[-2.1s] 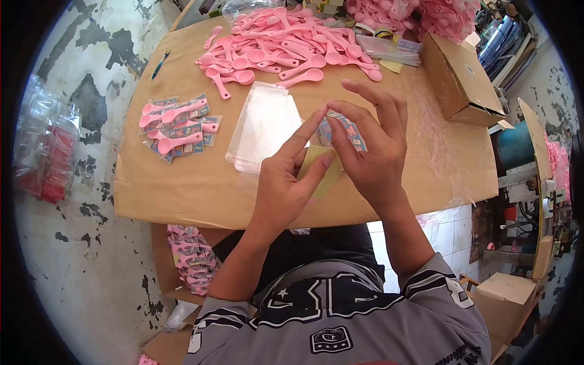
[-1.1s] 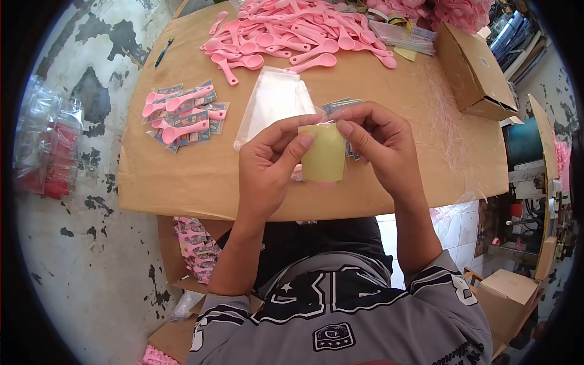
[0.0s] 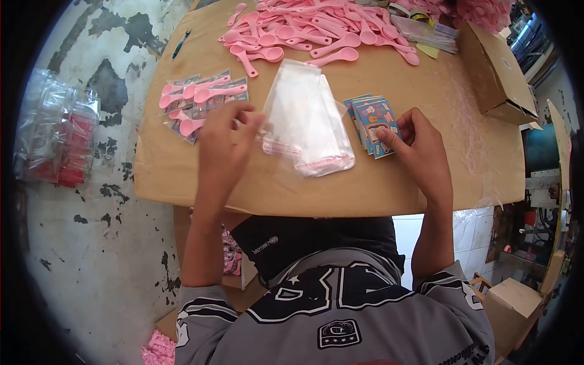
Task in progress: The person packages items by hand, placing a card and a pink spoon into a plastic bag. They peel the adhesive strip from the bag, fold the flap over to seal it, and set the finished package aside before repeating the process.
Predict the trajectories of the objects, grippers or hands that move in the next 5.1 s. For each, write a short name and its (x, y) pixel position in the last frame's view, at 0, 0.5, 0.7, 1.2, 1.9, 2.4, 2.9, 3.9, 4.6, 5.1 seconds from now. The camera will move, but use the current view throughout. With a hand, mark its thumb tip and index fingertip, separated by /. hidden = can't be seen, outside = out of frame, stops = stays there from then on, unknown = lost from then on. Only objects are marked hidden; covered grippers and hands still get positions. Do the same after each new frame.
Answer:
blue picture card with yellow back: (379, 124) (412, 106) (403, 108) (379, 123) (358, 144) (336, 112) (322, 143) (284, 136) (254, 137) (278, 142)
clear plastic bag: (285, 114) (285, 119) (288, 109) (300, 117) (329, 115) (338, 116) (335, 149) (296, 137) (259, 136) (292, 139)
pink plastic spoon: (335, 57) (335, 57) (335, 57) (335, 57) (335, 57) (335, 57) (335, 57) (328, 59) (398, 92) (342, 137)
left hand: (260, 120)/(248, 108) (275, 112)/(271, 109) (279, 115)/(278, 106) (291, 122)/(293, 105) (327, 107)/(323, 91) (346, 126)/(340, 105) (320, 114)/(306, 73) (264, 109)/(286, 90) (221, 124)/(242, 98) (241, 128)/(265, 92)
right hand: (380, 131)/(400, 133) (423, 106)/(417, 111) (412, 115)/(407, 111) (392, 134)/(387, 129) (374, 156)/(368, 147) (376, 128)/(377, 117) (347, 147)/(356, 151) (334, 61)/(331, 54) (415, 82)/(416, 67) (369, 161)/(367, 151)

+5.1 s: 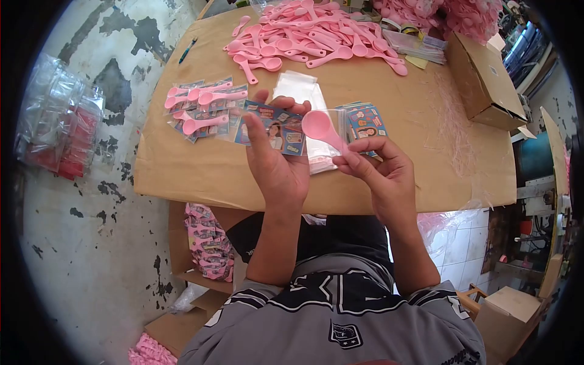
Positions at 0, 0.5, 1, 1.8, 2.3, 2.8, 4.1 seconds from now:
blue picture card with yellow back: (272, 129) (292, 123) (313, 133) (340, 143) (335, 167) (347, 177) (344, 165)
clear plastic bag: (285, 130) (306, 128) (321, 144) (340, 129) (336, 151) (348, 170) (349, 152)
pink plastic spoon: (331, 137) (320, 141) (305, 126) (339, 121) (325, 198) hidden hidden
left hand: (242, 119)/(264, 92) (261, 107)/(285, 87) (299, 107)/(323, 96) (324, 125)/(334, 102) (340, 147)/(328, 104) (349, 164)/(342, 122) (347, 146)/(335, 107)
right hand: (354, 154)/(352, 147) (359, 161)/(362, 151) (343, 164)/(355, 133) (349, 139)/(357, 102) (355, 124)/(355, 103) (393, 106)/(398, 95) (388, 125)/(385, 110)

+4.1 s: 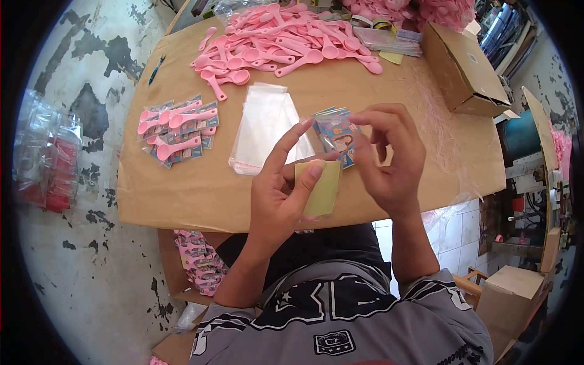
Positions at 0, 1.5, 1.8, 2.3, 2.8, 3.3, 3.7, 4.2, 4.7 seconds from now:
clear packet with card and pink spoon: (192, 118) (192, 118) (192, 118) (192, 118) (199, 114) (175, 92) (170, 89) stops
blue picture card with yellow back: (318, 187) (323, 165) (327, 176) (320, 169) (183, 138) (166, 118) (161, 122) stops
clear plastic bag: (322, 173) (323, 163) (329, 174) (320, 171) (183, 138) (166, 118) (161, 122) stops
pink plastic spoon: hidden (319, 148) (322, 152) (328, 159) (251, 139) (192, 127) (160, 121) stops
blue picture card with yellow back: (342, 139) (342, 139) (342, 139) (342, 139) (342, 139) (338, 136) (347, 129) (372, 119) (379, 108)
clear plastic bag: hidden hidden hidden hidden (251, 132) (251, 132) (256, 133) (234, 120) (236, 140)
pile of packaged pink spoons: (177, 130) (177, 130) (177, 130) (177, 130) (177, 127) (169, 104) stops
left hand: (320, 164)/(304, 121) (305, 152)/(309, 134) (298, 162)/(302, 152) (315, 181)/(308, 134) (205, 141)/(196, 111) (179, 121)/(178, 93) (251, 130)/(236, 128) (227, 118)/(228, 122) (223, 129)/(235, 128)
right hand: (363, 136)/(359, 121) (340, 141)/(333, 135) (352, 152)/(343, 154) (337, 160)/(342, 134) (365, 129)/(375, 119) (346, 136)/(360, 137) (355, 127)/(361, 133) (376, 121)/(373, 127) (384, 123)/(381, 120)

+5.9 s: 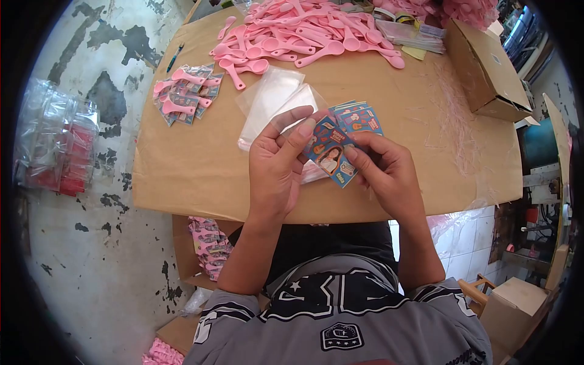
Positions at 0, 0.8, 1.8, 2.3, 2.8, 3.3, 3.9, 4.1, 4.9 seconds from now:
blue picture card with yellow back: (331, 151) (262, 167) (256, 158) (257, 167) (259, 168) (251, 165) (244, 179) (246, 180) (219, 156)
clear plastic bag: (306, 132) (304, 161) (274, 160) (274, 179) (274, 178) (268, 177) (262, 188) (264, 188) (238, 153)
heap of pink spoons: (304, 33) (304, 33) (304, 33) (291, 32) (301, 42) (305, 46) stops
left hand: (305, 126)/(307, 109) (282, 131)/(264, 87) (242, 129)/(259, 111) (243, 152)/(262, 129) (249, 156)/(268, 135) (247, 157)/(263, 137) (236, 168)/(255, 146) (239, 167)/(258, 143) (185, 150)/(202, 120)
right hand: (351, 154)/(347, 144) (319, 162)/(324, 161) (363, 67)/(369, 43) (328, 46)/(340, 25) (351, 22)/(353, 7) (356, 32)/(354, 27) (366, 27)/(361, 20) (385, 55)/(382, 44) (385, 170)/(390, 166)

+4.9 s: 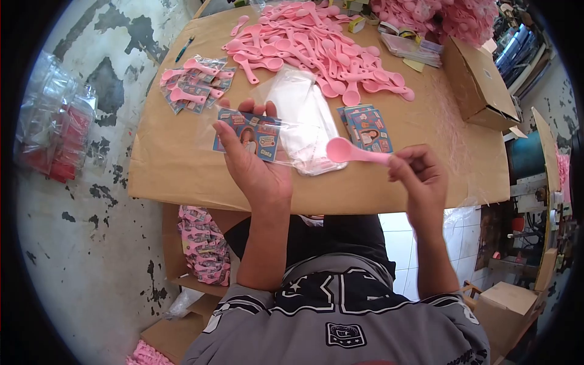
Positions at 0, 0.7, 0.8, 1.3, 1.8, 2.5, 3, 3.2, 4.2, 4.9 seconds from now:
blue picture card with yellow back: (248, 135) (326, 147) (332, 147) (315, 138) (349, 150) (381, 143) (370, 153) (377, 162) (369, 159) (379, 163)
clear plastic bag: (260, 138) (337, 161) (342, 160) (329, 156) (357, 170) (378, 138) (370, 144) (380, 149) (369, 151) (379, 159)
pink plastic spoon: (358, 154) (314, 138) (322, 136) (305, 129) (345, 135) (391, 173) (365, 180) (367, 186) (364, 183) (374, 186)
left hand: (211, 127)/(227, 102) (318, 126)/(329, 108) (329, 126)/(340, 108) (307, 109)/(328, 97) (339, 114)/(362, 111) (365, 127)/(356, 104) (368, 141)/(362, 109) (376, 152)/(370, 108) (358, 142)/(357, 133) (367, 144)/(367, 135)
right hand: (395, 160)/(398, 157) (352, 175)/(366, 155) (355, 174)/(368, 154) (444, 140)/(455, 117) (372, 164)/(364, 145) (395, 133)/(401, 125) (414, 121)/(414, 104) (398, 120)/(398, 102) (445, 126)/(444, 125) (398, 146)/(391, 140)

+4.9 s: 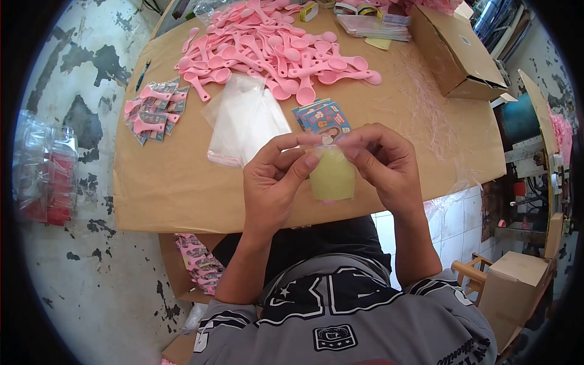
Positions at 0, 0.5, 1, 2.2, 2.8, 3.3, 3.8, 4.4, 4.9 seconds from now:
blue picture card with yellow back: (332, 172) (327, 181) (218, 130) (162, 122) stops
clear plastic bag: (332, 169) (327, 182) (218, 130) (162, 122) stops
pink plastic spoon: (328, 200) (323, 209) (218, 123) (161, 121) stops
blue picture card with yellow back: (327, 122) (327, 122) (327, 122) (357, 116) (362, 118) (297, 158) (293, 165) (258, 138) (261, 167)
clear plastic bag: hidden hidden hidden (222, 134) (198, 148) (230, 138) (268, 150) (269, 140) (279, 172)
left hand: (313, 155)/(314, 143) (296, 173)/(291, 162) (211, 147)/(202, 119) (212, 138)/(207, 129) (183, 141)/(185, 139) (224, 140)/(230, 125) (261, 141)/(265, 123) (279, 154)/(277, 131) (251, 145)/(239, 101)
right hand: (352, 150)/(343, 144) (344, 163)/(337, 156) (374, 130)/(376, 117) (368, 116)/(361, 122) (370, 118)/(364, 122) (318, 161)/(314, 152) (312, 165)/(308, 155) (295, 145)/(294, 134) (290, 176)/(304, 180)

